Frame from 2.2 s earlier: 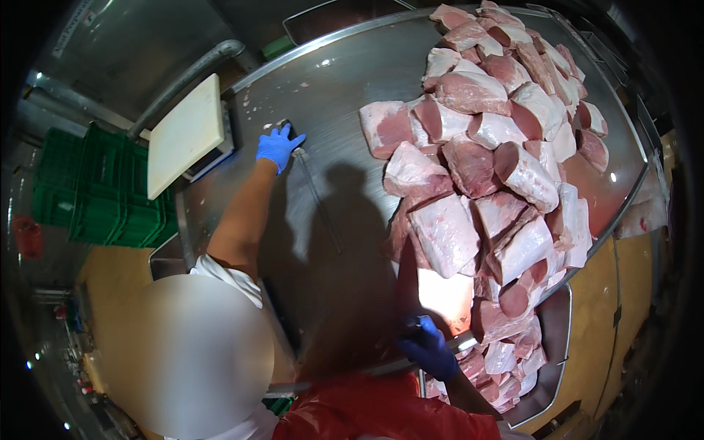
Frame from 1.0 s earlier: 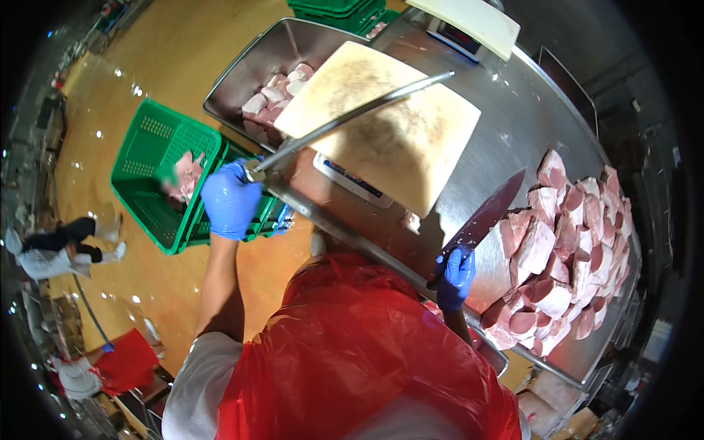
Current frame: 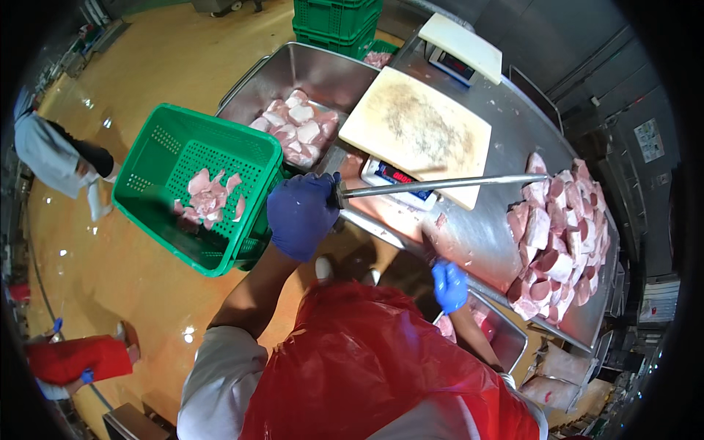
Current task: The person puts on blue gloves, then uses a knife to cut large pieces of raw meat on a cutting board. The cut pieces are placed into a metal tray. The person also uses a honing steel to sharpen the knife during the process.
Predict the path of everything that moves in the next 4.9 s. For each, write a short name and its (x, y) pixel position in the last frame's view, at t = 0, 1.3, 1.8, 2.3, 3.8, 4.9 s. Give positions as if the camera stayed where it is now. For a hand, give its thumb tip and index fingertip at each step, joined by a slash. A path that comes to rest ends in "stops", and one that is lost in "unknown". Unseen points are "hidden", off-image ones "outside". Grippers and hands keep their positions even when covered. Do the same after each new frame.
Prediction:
large knife with black handle: (430, 249) (510, 203) (546, 201) (577, 208) (423, 223) (521, 194)
honing steel with black handle: (412, 186) (476, 217) (458, 210) (436, 181) (497, 168) (469, 169)
left hand: (335, 189)/(328, 185) (446, 279)/(428, 285) (433, 276)/(417, 279) (379, 212)/(369, 218) (453, 247)/(441, 258) (388, 179)/(385, 171)
right hand: (437, 261)/(443, 254) (504, 223)/(511, 205) (528, 205)/(529, 196) (555, 228)/(552, 221) (456, 250)/(466, 216) (496, 206)/(491, 199)

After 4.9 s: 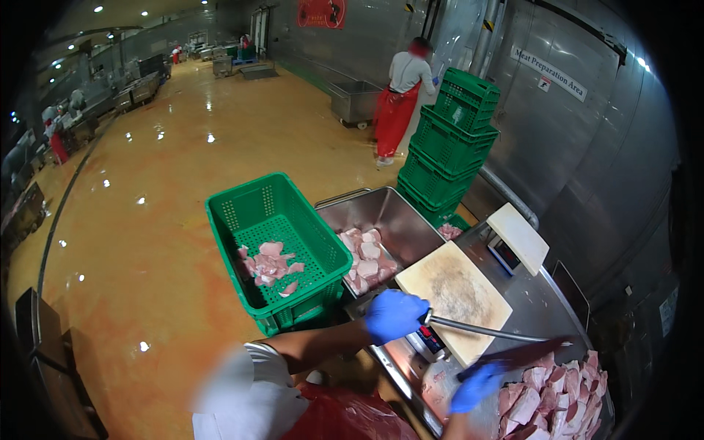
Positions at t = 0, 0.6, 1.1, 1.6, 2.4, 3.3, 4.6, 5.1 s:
large knife with black handle: (512, 359) (539, 357) (480, 356) (475, 355) (600, 356) (477, 355) (581, 336) outside
honing steel with black handle: (475, 328) (489, 319) (459, 314) (466, 338) (478, 316) (453, 288) (473, 315) (479, 332)
left hand: (417, 316)/(418, 311) (426, 304)/(425, 299) (423, 360)/(407, 364) (419, 386)/(412, 385) (420, 309)/(418, 305) (411, 341)/(403, 341) (428, 303)/(425, 301) (418, 363)/(408, 361)
right hand: (488, 364)/(486, 360) (519, 369)/(514, 365) (463, 389)/(476, 374) (460, 373)/(467, 360) (560, 347)/(554, 341) (466, 383)/(470, 379) (541, 348)/(534, 344) outside

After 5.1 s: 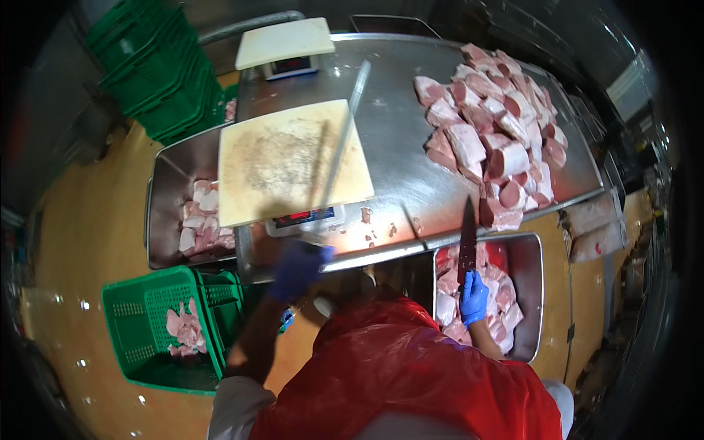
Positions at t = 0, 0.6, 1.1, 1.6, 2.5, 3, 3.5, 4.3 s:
large knife with black handle: (468, 244) (516, 258) (525, 248) (515, 207) (389, 141) (312, 144) (261, 160) (264, 161)
honing steel with black handle: (336, 163) (379, 121) stops
pork loin piece with white fat cap: (465, 145) (465, 145) (460, 147) (453, 177) (270, 156) (270, 156) (279, 151) (275, 151)
left hand: (329, 253)/(320, 262) (434, 172)/(421, 146) (467, 144)/(464, 128) (450, 169)/(447, 152) (251, 197)/(251, 187) (269, 192)/(253, 176) (277, 196)/(274, 193) (273, 188)/(267, 192)
right hand: (465, 272)/(462, 273) (508, 274)/(500, 277) (519, 265)/(510, 268) (510, 223)/(500, 232) (386, 170)/(390, 153) (337, 175)/(339, 166) (290, 181)/(294, 171) (304, 178)/(308, 170)

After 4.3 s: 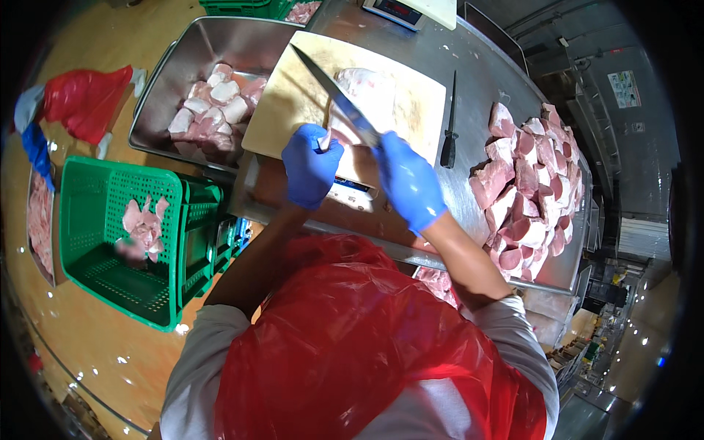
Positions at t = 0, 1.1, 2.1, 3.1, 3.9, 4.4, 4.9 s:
large knife with black handle: (344, 107) (401, 106) (398, 163) (410, 194) (392, 197) (342, 133) (464, 180)
thin pink pork trimming: hidden hidden hidden (328, 133) (307, 126) (326, 127) (146, 222)
left hand: (334, 140)/(326, 141) (373, 79)/(362, 72) (315, 150)/(312, 151) (328, 141)/(320, 142) (287, 126)/(283, 122) (315, 127)/(310, 123) (124, 192)/(114, 171)
right hand: (381, 156)/(389, 149) (390, 118)/(382, 108) (435, 197)/(434, 189) (442, 234)/(442, 223) (421, 241)/(424, 234) (366, 177)/(372, 170) (449, 210)/(445, 214)

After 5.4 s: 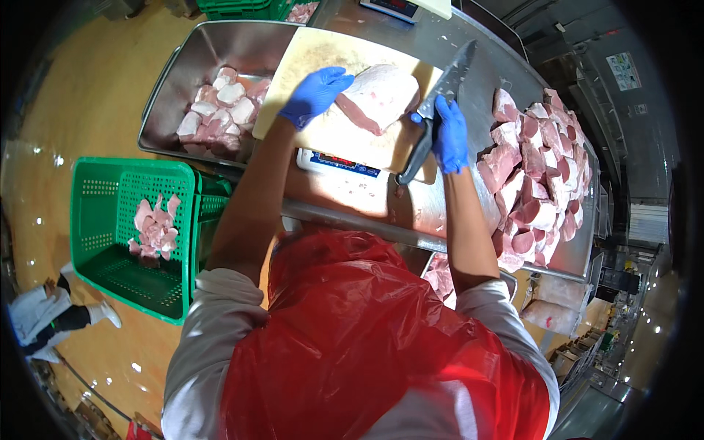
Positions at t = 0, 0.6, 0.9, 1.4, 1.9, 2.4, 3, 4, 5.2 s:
large knife with black handle: (439, 97) (467, 156) (500, 255) (484, 301) (502, 205) (535, 125) (451, 101) (453, 370) (516, 191)
pink pork loin piece with fat on one side: (498, 167) (498, 167) (498, 167) (484, 164) (408, 100) (366, 101) (366, 101) hidden hidden
thick pork loin piece with white fat: (538, 214) (538, 214) (538, 214) (538, 214) (538, 214) (538, 214) (538, 214) (542, 215) (370, 107)
left hand: (349, 77)/(349, 73) (283, 32)/(285, 26) (493, 173)/(490, 141) (493, 172)/(484, 148) (406, 121)/(411, 114) (163, 100)/(171, 91) (291, 100)/(296, 88) (529, 221)/(542, 205) (373, 128)/(353, 91)
right hand: (440, 95)/(430, 95) (456, 192)/(447, 183) (483, 270)/(482, 264) (470, 307)/(467, 303) (491, 223)/(488, 218) (523, 142)/(521, 129) (443, 130)/(440, 122) (448, 367)/(449, 364) (503, 204)/(502, 195)

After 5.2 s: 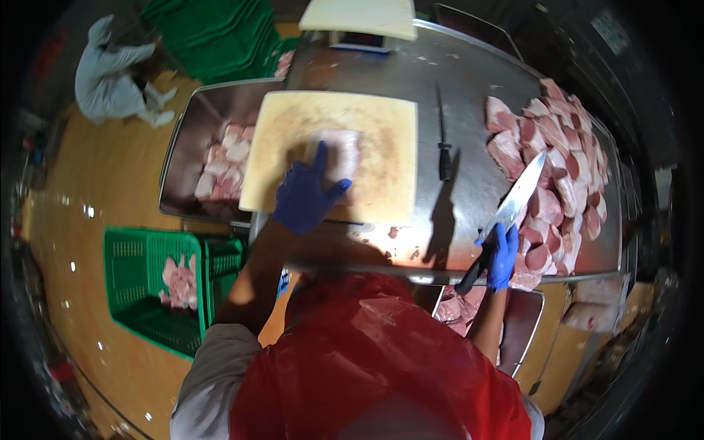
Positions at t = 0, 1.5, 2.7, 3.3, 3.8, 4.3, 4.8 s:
large knife with black handle: (512, 209) (288, 162) (338, 205) (317, 203) (413, 147) (358, 149) (295, 176)
thick pork loin piece with white fat: (337, 162) (319, 166) (331, 175) (323, 172) (323, 172) (323, 172) (326, 162)
small strip of pork fat: hidden hidden (317, 213) (299, 217) (152, 292) hidden hidden
left hand: (340, 184)/(318, 150) (300, 199)/(298, 191) (333, 223)/(331, 215) (308, 225)/(305, 220) (209, 227)/(203, 205) (280, 127)/(284, 122) (330, 204)/(326, 204)
right hand: (498, 227)/(497, 217) (311, 215)/(318, 201) (393, 232)/(383, 218) (370, 224)/(360, 213) (413, 182)/(408, 183) (359, 178)/(350, 171) (340, 204)/(334, 189)

